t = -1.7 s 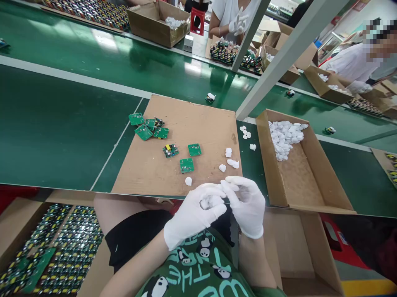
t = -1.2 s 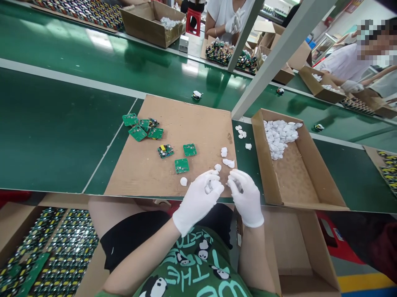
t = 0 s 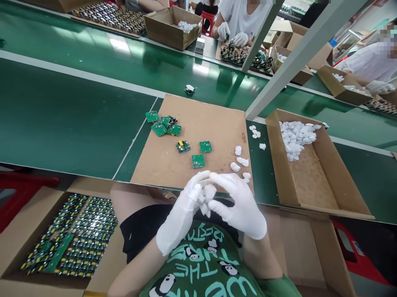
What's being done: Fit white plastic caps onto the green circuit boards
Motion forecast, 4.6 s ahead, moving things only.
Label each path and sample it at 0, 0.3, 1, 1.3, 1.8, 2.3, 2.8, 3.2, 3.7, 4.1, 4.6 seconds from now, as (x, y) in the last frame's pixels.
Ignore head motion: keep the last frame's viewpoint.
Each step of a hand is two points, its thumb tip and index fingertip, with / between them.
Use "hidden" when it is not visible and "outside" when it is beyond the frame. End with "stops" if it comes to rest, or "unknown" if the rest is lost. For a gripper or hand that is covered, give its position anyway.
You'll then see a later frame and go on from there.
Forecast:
bunch of soft white pieces: (207, 198) (208, 199) (207, 196) (205, 193) (192, 185) (202, 193) (200, 188) (208, 193) (208, 191) (212, 191) (204, 192)
elongated white piece: hidden hidden hidden hidden hidden (216, 195) (226, 178) stops
left hand: (199, 182)/(209, 174) (210, 183)/(210, 178) (213, 193)/(214, 183) (212, 187)/(212, 184) (198, 175)/(199, 174) (212, 189)/(208, 174) (216, 184)/(211, 186) (214, 186)/(218, 181) (207, 180)/(214, 176) (206, 177)/(215, 172) (213, 184)/(210, 182)
right hand: (210, 195)/(208, 178) (216, 193)/(213, 185) (218, 198)/(219, 198) (216, 198)/(221, 197) (233, 176)/(235, 177) (210, 199)/(211, 189) (250, 179)/(253, 167) (250, 151)/(247, 142) (217, 189)/(218, 188) (219, 200)/(212, 182) (218, 198)/(219, 197)

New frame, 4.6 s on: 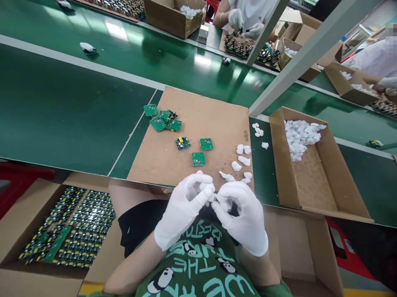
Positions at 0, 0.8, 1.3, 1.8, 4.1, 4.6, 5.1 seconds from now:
bunch of soft white pieces: (205, 192) (196, 182) (203, 185) (192, 180) hidden hidden hidden
left hand: (214, 185)/(210, 182) (200, 179)/(204, 180) (210, 182)/(208, 179) (199, 174)/(195, 172) (197, 163)/(194, 151) unknown
right hand: (219, 199)/(220, 198) (228, 157)/(227, 152) (207, 191)/(204, 179) (227, 167)/(221, 157) (322, 135)/(323, 131) unknown

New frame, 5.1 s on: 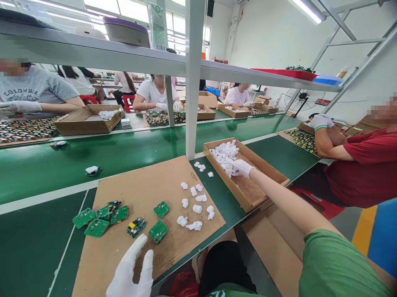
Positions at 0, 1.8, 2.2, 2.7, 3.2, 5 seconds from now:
soft white lump: (230, 167) (164, 254) (165, 254) (161, 267) (175, 255) hidden
left hand: (145, 249)/(144, 238) (154, 253)/(158, 239) (162, 249)/(161, 238) (160, 250)/(160, 247) (171, 245)/(173, 233) (160, 230)/(153, 225)
right hand: (226, 160)/(227, 160) (182, 177)/(184, 173) (167, 261)/(149, 251) (186, 181)/(186, 175) (177, 253)/(164, 250) (234, 173)/(231, 172)

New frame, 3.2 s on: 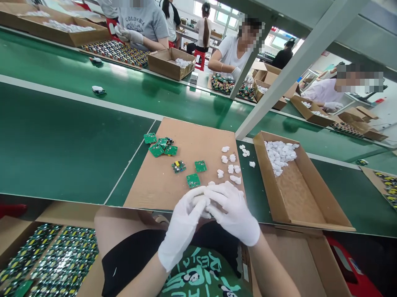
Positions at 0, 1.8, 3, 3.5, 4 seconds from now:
white cap piece: hidden (289, 178) (232, 184) (220, 187) (228, 199)
left hand: (208, 197)/(208, 190) (194, 180)/(188, 172) (193, 185)/(195, 174) (191, 187)/(193, 175) (194, 186)/(194, 172)
right hand: (207, 206)/(200, 197) (287, 177)/(281, 175) (241, 185)/(233, 176) (232, 196)/(225, 179) (234, 198)/(228, 191)

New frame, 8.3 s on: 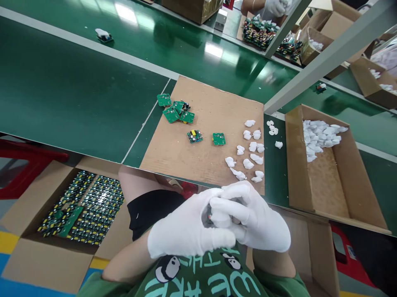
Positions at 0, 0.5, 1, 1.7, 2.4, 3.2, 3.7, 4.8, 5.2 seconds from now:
green circuit board: (216, 214) (227, 212) (223, 217) (214, 206) (243, 125) (271, 48) stops
green circuit board with yellow transformer: (195, 136) (195, 136) (195, 136) (195, 136) (195, 136) (197, 151) (211, 176) (210, 186) (209, 184)
white cap piece: (221, 216) (227, 214) (222, 216) (216, 207) (245, 124) (273, 44) stops
white cap piece: hidden hidden hidden hidden hidden (249, 134) (249, 166) (224, 189) (217, 188)
left hand: (236, 232)/(227, 222) (230, 208)/(226, 226) (241, 220)/(228, 238) (236, 217)/(227, 229) (191, 151)/(186, 136) (199, 153)/(194, 142) (209, 175)/(209, 164) (201, 178)/(210, 165) (201, 193)/(205, 168)
right hand: (221, 220)/(211, 202) (230, 238)/(226, 207) unknown

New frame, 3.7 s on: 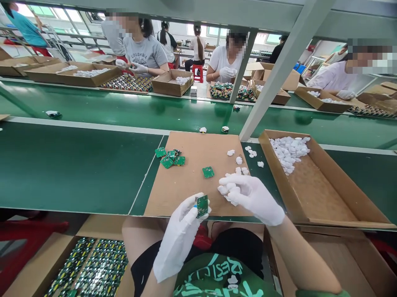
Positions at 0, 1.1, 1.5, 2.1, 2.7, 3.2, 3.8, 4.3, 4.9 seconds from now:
green circuit board with yellow transformer: (202, 205) (204, 215) (202, 213) (206, 212) (206, 228) (207, 233) (210, 238) (211, 234) (208, 236)
white cap piece: (226, 190) (212, 214) (207, 215) (211, 214) (205, 232) (206, 235) (209, 242) (207, 235) (209, 234)
left hand: (198, 204)/(200, 195) (194, 210)/(202, 196) (196, 223)/(197, 200) (205, 237)/(195, 202) (211, 219)/(219, 230) (217, 233)/(220, 256) (208, 242)/(219, 261) (211, 218)/(215, 254) (212, 235)/(223, 250)
right hand: (225, 193)/(218, 185) (212, 225)/(211, 214) (210, 218)/(205, 215) (208, 220)/(211, 210) (209, 245)/(202, 225) (214, 257)/(209, 232) (217, 259)/(207, 232) (217, 239)/(213, 231) (218, 255)/(210, 234)

